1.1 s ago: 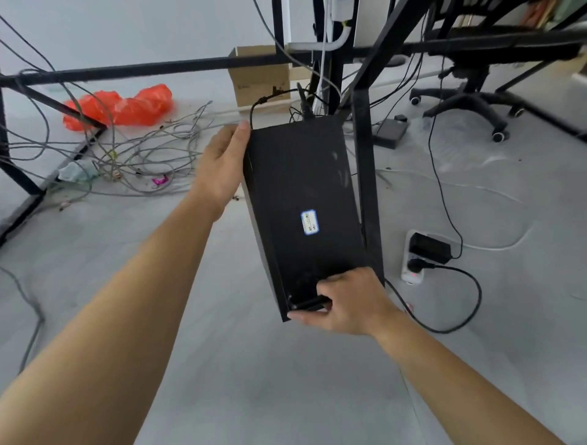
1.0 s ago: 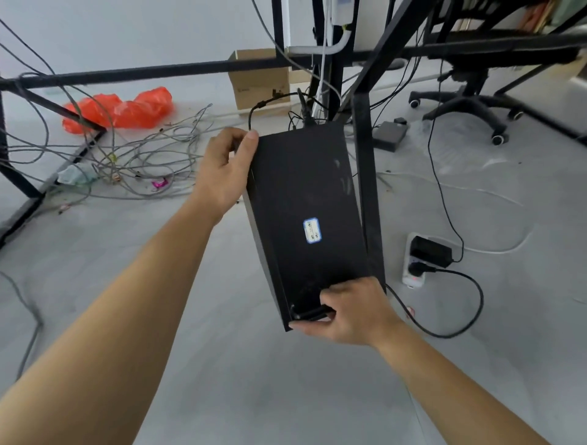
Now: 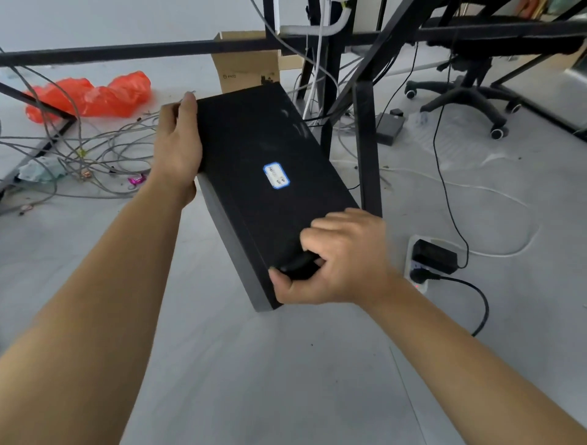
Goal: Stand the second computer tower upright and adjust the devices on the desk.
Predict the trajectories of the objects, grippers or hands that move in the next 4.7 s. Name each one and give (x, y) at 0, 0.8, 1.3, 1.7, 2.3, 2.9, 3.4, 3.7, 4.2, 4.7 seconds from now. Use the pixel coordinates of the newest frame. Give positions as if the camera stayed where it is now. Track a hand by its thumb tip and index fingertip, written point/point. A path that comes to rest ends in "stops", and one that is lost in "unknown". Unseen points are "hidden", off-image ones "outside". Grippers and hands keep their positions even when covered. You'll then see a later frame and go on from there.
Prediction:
black computer tower: (266, 197) (263, 196) (260, 206) (273, 209) (249, 207) (318, 205) (330, 203) (331, 204) (324, 193) (321, 199)
black power cord: (482, 321) (482, 321) (482, 321) (482, 321) (354, 270) (405, 326) (392, 330) (409, 346) stops
left hand: (190, 91)/(201, 102) (200, 107)/(214, 121) (199, 142)/(212, 155) (299, 139)/(277, 162) (251, 143)/(228, 199) (328, 134)/(317, 178) (359, 135)/(335, 173) (294, 175)/(291, 170) (295, 155)/(295, 157) (290, 175)/(285, 160)
right hand: (278, 253)/(327, 258) (225, 191)/(276, 194) (260, 141)/(271, 175) (362, 240)/(361, 245) (354, 277)/(358, 285) (382, 276)/(380, 275) (371, 264)/(370, 270) (400, 174)/(392, 212) (376, 174)/(391, 201) (367, 178)/(383, 198)

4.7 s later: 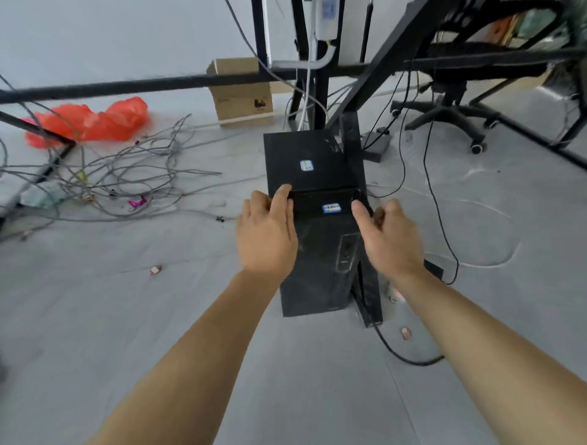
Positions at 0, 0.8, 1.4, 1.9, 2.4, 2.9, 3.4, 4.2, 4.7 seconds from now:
black computer tower: (315, 223) (340, 176) (340, 176) (340, 176) hidden hidden hidden hidden hidden

